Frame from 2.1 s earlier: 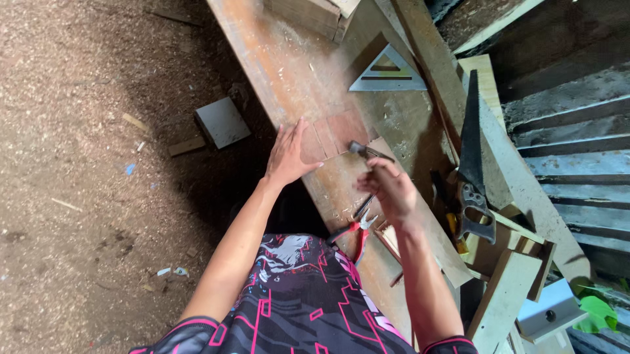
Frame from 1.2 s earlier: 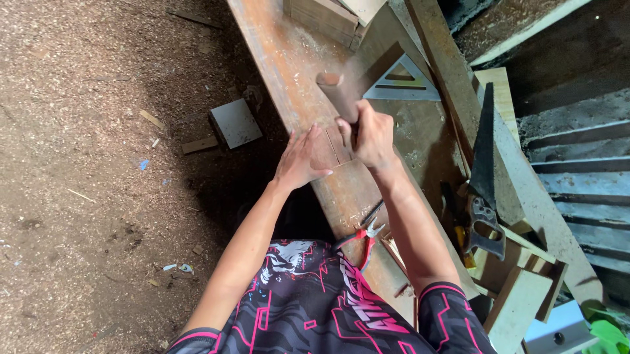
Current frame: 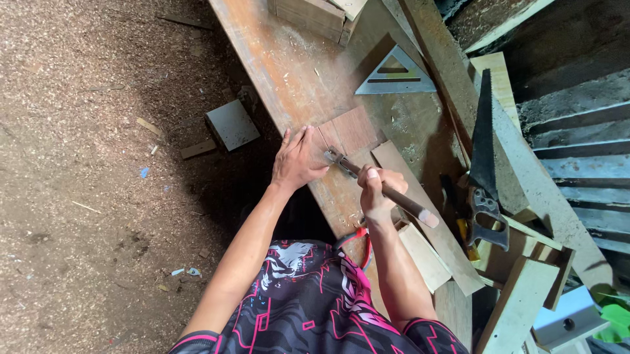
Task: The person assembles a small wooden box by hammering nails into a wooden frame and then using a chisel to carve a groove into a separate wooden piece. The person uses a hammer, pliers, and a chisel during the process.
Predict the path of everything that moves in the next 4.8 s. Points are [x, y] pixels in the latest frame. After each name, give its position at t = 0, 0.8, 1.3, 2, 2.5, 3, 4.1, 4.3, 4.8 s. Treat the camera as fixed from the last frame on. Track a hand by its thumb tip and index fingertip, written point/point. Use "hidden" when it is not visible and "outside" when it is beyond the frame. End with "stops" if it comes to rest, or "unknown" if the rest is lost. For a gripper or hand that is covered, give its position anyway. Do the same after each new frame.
claw hammer with dark wooden handle: [374, 183] [351, 135] [344, 104] [370, 185] [361, 219] [407, 243] [407, 261] [388, 266] [378, 205]
left hand: [324, 169]/[308, 126] [326, 170]/[305, 119] [324, 171]/[303, 124] [324, 125]/[317, 107] [324, 120]/[322, 100] [326, 147]/[330, 135] [325, 142]/[323, 138] [327, 144]/[325, 142] [327, 146]/[328, 141]
right hand: [373, 171]/[372, 190] [333, 124]/[338, 143] [338, 76]/[342, 76] [363, 170]/[363, 188] [361, 216]/[364, 234] [410, 235]/[404, 247] [408, 246]/[393, 245] [395, 273]/[391, 238] [371, 232]/[385, 210]

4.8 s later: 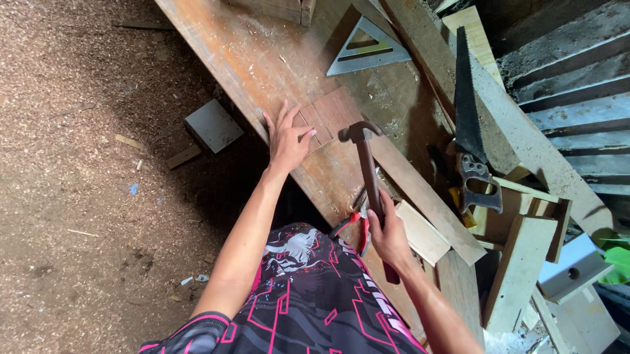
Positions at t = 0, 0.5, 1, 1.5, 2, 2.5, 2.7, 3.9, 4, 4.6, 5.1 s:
claw hammer with dark wooden handle: [372, 187] [346, 171] [353, 164] [353, 167] [353, 166] [353, 165] [352, 164] [351, 166] [348, 164] [357, 169] [355, 168]
right hand: [369, 215]/[380, 191] [353, 204]/[359, 173] [358, 201]/[366, 171] [354, 202]/[364, 173] [356, 200]/[366, 171] [356, 198]/[365, 170] [356, 198]/[365, 170] [361, 202]/[365, 171] [362, 202]/[363, 170] [361, 202]/[369, 173] [362, 201]/[368, 173]

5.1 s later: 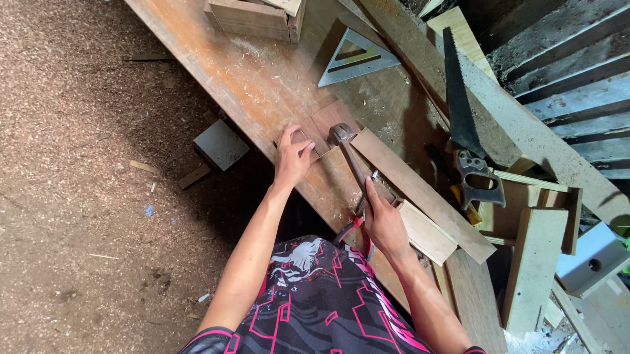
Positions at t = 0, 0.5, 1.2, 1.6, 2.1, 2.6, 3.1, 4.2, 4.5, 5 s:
claw hammer with dark wooden handle: [355, 171] [355, 170] [347, 171] [353, 171] [357, 169] [358, 170] [349, 170] [345, 170] [350, 166] [361, 158]
left hand: [312, 145]/[313, 141] [312, 148]/[314, 144] [309, 151]/[314, 147] [311, 148]/[312, 144] [309, 143]/[310, 140] [309, 142]/[310, 138] [307, 145]/[309, 144] [310, 144]/[309, 141] [309, 141]/[308, 140] [353, 229]/[348, 215]
right hand: [365, 203]/[369, 175] [363, 207]/[368, 176] [361, 209]/[362, 178] [364, 205]/[367, 175] [367, 202]/[371, 174] [367, 203]/[371, 174] [357, 206]/[363, 181] [355, 204]/[361, 177] [358, 202]/[365, 175] [372, 186]/[374, 161]

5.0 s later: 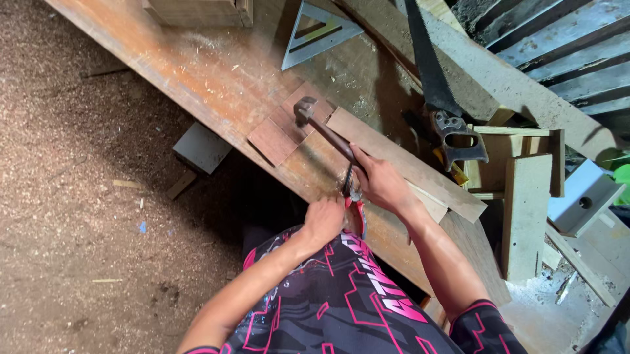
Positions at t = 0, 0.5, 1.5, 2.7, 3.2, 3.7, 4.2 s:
claw hammer with dark wooden handle: [340, 144] [341, 147] [338, 144] [338, 144] [340, 146] [346, 142] [350, 152]
red-handled pliers: [352, 205] [293, 190] [270, 147] [269, 152] [268, 158] [269, 156] [272, 165]
left hand: [345, 216]/[337, 202] [295, 189]/[283, 189] [276, 171]/[258, 155] [268, 173]/[259, 167] [269, 177]/[261, 165] [272, 176]/[264, 169] [274, 182]/[270, 175]
right hand: [355, 171]/[353, 144] [356, 171]/[355, 146] [355, 173]/[355, 146] [355, 173]/[356, 148] [355, 174]/[357, 148] [349, 163]/[356, 148] [291, 154]/[289, 146]

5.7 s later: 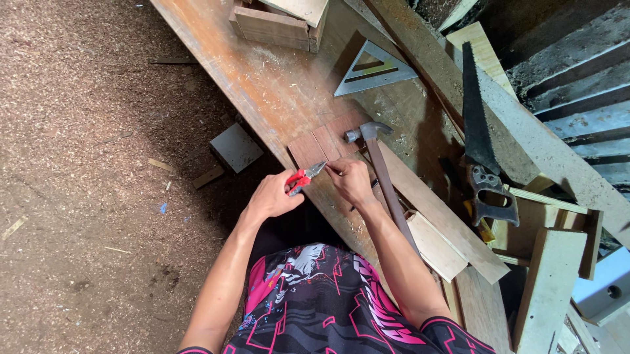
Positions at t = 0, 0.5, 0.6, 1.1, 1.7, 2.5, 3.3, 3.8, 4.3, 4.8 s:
claw hammer with dark wooden handle: [385, 181] [385, 181] [385, 181] [383, 180] [373, 179] [364, 181] [374, 177] stops
red-handled pliers: [303, 177] [298, 158] [297, 155] [299, 157] [300, 157] [301, 159] [301, 155] [300, 162] [300, 159] [300, 154]
left hand: [298, 195]/[292, 184] [292, 168]/[286, 162] [292, 162]/[283, 159] [292, 167]/[282, 161] [292, 165]/[283, 159] [296, 162]/[288, 160] [296, 163]/[287, 159] [299, 164]/[285, 163] [291, 173]/[286, 170] [289, 167]/[284, 169]
right hand: [326, 168]/[327, 164] [342, 164]/[353, 147] [360, 176]/[380, 159] [381, 208]/[395, 203] [370, 207]/[383, 193] [372, 198]/[370, 172] [379, 202]/[375, 172] [377, 201]/[377, 174] [381, 200]/[383, 175] [379, 202]/[382, 175]

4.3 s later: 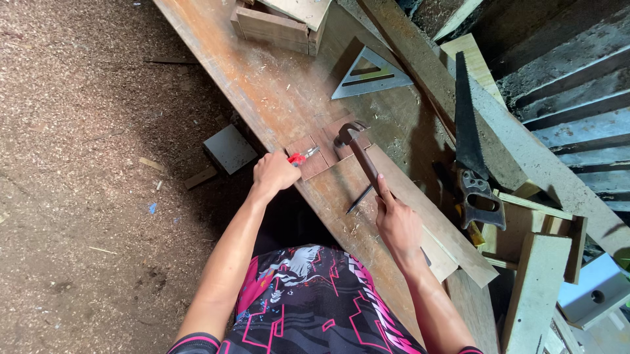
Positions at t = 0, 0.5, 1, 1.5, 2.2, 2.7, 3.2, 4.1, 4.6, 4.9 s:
left hand: [290, 171]/[285, 169] [288, 165]/[283, 168] [286, 165]/[281, 165] [289, 166]/[292, 152] [296, 162]/[293, 153] [289, 156]/[288, 148] [294, 157]/[285, 156] stops
right hand: [378, 199]/[380, 175] [376, 201]/[380, 175] [375, 200]/[380, 175] [373, 203]/[378, 179] [373, 203]/[379, 178] [375, 201]/[380, 176] [374, 203]/[380, 177] [368, 194]/[368, 168] stops

